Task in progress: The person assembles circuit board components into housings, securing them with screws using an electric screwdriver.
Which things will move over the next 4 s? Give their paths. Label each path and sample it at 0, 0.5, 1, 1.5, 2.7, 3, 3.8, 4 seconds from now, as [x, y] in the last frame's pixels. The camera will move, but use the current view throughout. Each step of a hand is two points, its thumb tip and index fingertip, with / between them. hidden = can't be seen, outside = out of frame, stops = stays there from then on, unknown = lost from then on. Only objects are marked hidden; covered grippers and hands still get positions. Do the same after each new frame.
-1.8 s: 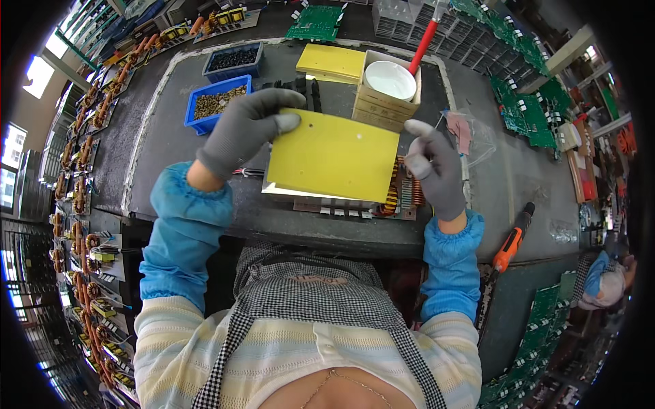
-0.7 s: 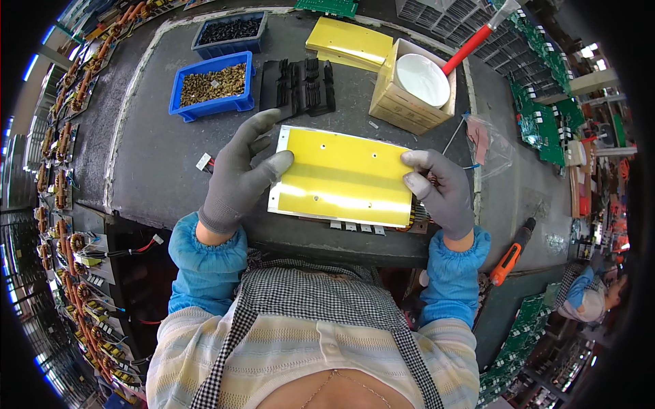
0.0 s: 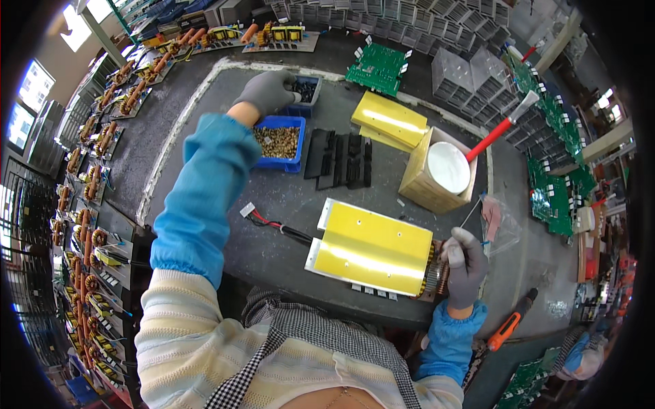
left hand: [296, 98]/[289, 81] [304, 86]/[299, 81] [297, 72]/[306, 81] [312, 135]/[323, 157] [329, 149]/[341, 156] [324, 142]/[337, 161] [311, 154]/[326, 140] [318, 157]/[333, 146]
right hand: [452, 249]/[454, 232] [458, 245]/[459, 231] [480, 239]/[480, 226] [340, 164]/[331, 127] [372, 218]/[366, 203] [371, 205]/[365, 182] [410, 212]/[411, 192] [417, 229]/[418, 211]

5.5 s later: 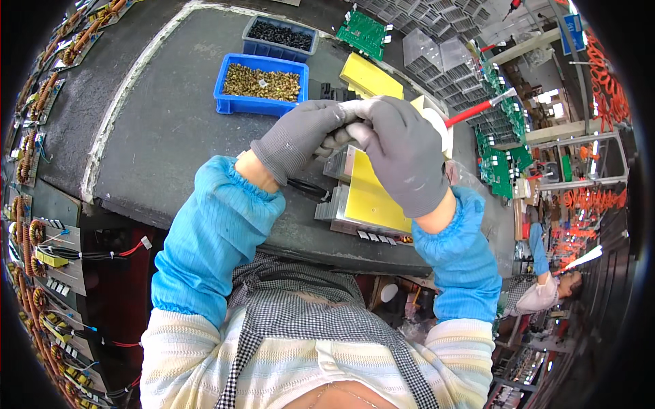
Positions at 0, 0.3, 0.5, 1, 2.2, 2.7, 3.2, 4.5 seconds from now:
left hand: [351, 105]/[359, 124] [322, 99]/[333, 89] [324, 98]/[334, 94] [332, 95]/[344, 99] [343, 89]/[347, 114] [361, 104]/[359, 128] outside [322, 235]/[336, 126]
right hand: [356, 126]/[365, 113] [393, 184]/[394, 163] [386, 204]/[385, 185] [380, 211]/[378, 201] [360, 118]/[358, 102] [386, 120]/[388, 107] [434, 181]/[434, 176] [377, 214]/[372, 201]

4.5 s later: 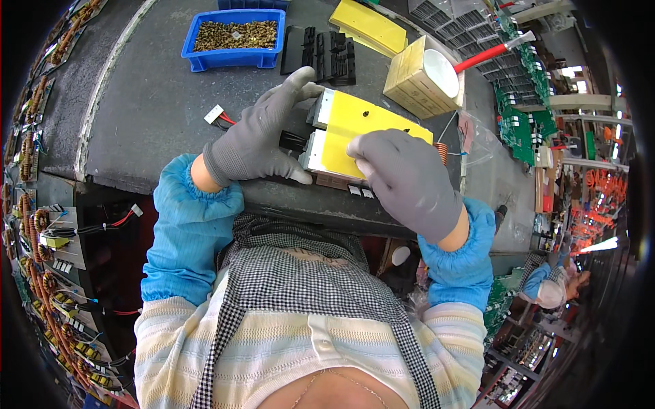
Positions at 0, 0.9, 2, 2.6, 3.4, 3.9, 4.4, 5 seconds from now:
green circuit board: hidden hidden [573, 189] [535, 162] [562, 164] [605, 234] [535, 181] [539, 255]
left hand: [306, 192]/[313, 67] [303, 189]/[309, 69] [295, 184]/[289, 68] [133, 116]/[127, 104] [81, 174]/[58, 159] [540, 298]/[562, 245] [487, 282]/[501, 223] [438, 243]/[453, 212]
right hand: [367, 167]/[357, 151] [405, 168]/[413, 164] [508, 200]/[514, 190] [524, 181]/[520, 175] [546, 174]/[544, 175] [546, 276]/[552, 246] [500, 190]/[499, 167] [539, 292]/[498, 170]

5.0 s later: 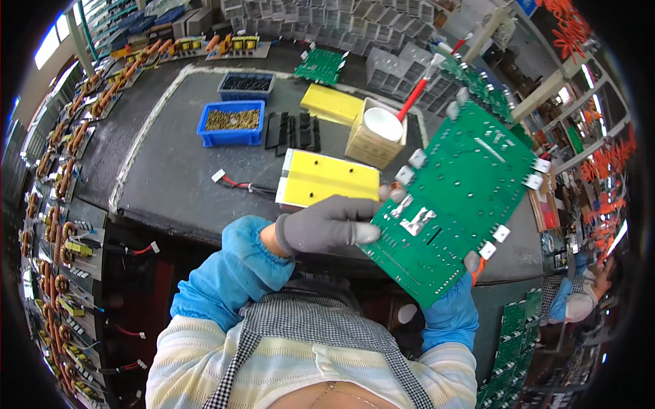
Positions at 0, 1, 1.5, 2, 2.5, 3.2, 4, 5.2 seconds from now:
green circuit board: [455, 202] [373, 168] [339, 173] [339, 172] [340, 163] [343, 175] [349, 192] [329, 194]
left hand: [375, 237]/[396, 220] [277, 230]/[284, 130] [275, 233]/[285, 138] [272, 231]/[284, 136] [309, 226]/[329, 145] [302, 226]/[325, 148] [301, 210]/[314, 150] [222, 173]/[229, 172]
right hand: [485, 242]/[417, 169] [409, 220]/[399, 148] [385, 216]/[367, 160] [383, 216]/[366, 161] [377, 230]/[367, 162] [358, 232]/[366, 164] [346, 194]/[343, 129] [335, 217]/[311, 147]

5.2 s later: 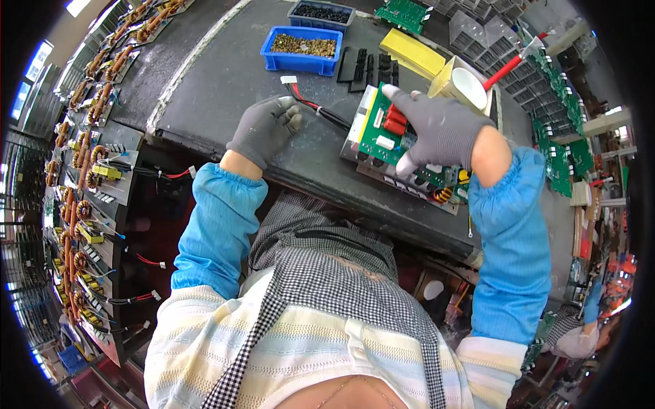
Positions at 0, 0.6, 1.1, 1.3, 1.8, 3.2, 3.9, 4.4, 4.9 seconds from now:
green circuit board: [411, 143] [413, 135] [419, 131] stops
red and black cable with white connector: [290, 83] [364, 93] [380, 115] [384, 114] [397, 111] [385, 109] [378, 115] stops
left hand: [284, 97]/[292, 98] [355, 71]/[353, 90] [377, 104]/[354, 109] [390, 105]/[366, 107] [381, 112]/[375, 98] [336, 118]/[341, 101] [338, 135]/[352, 111] [312, 48]/[312, 38] [304, 57]/[304, 55]
right hand: [407, 170]/[393, 88] [400, 168]/[395, 99] [398, 173]/[392, 106] [400, 171]/[399, 99] [396, 164]/[405, 100] [398, 171]/[415, 98] [400, 176]/[412, 97] [445, 164]/[469, 86] [523, 267]/[535, 255]

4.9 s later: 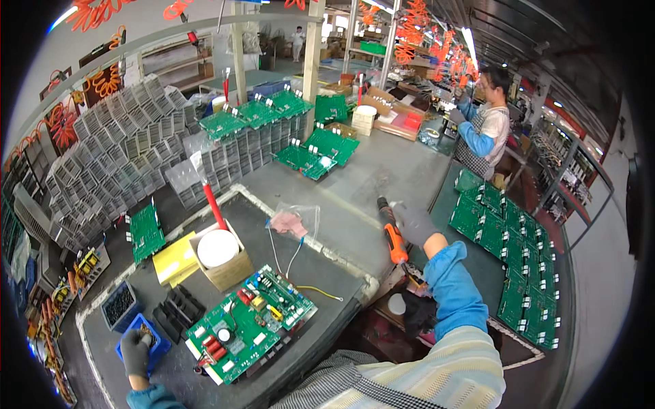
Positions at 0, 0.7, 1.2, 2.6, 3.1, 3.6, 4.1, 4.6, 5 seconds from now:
orange and black electric screwdriver: [392, 231] [402, 196] [282, 276] [257, 310] [266, 297] [291, 295] [283, 306] [274, 312] [250, 321]
blue bin of brass screws: [144, 343] [144, 343] [144, 343] [144, 343] [126, 349] [125, 355] stops
flat black insulating strip: [166, 323] [166, 323] [166, 323] [166, 323] [166, 323] [163, 323] [168, 379] [198, 371] [195, 372]
left hand: [148, 339]/[146, 338] [117, 341]/[118, 330] [168, 373]/[168, 359] [156, 353]/[145, 348] [127, 352]/[120, 354] [172, 322]/[163, 332] [152, 358]/[164, 359] [176, 344]/[190, 349] [176, 346]/[186, 346]
right hand: [398, 225]/[392, 208] [379, 203]/[391, 180] [328, 237]/[290, 194] [303, 263]/[268, 232] [312, 261]/[279, 220] [343, 260]/[298, 221] [341, 266]/[305, 251] [338, 274]/[292, 242] [315, 281]/[259, 227]

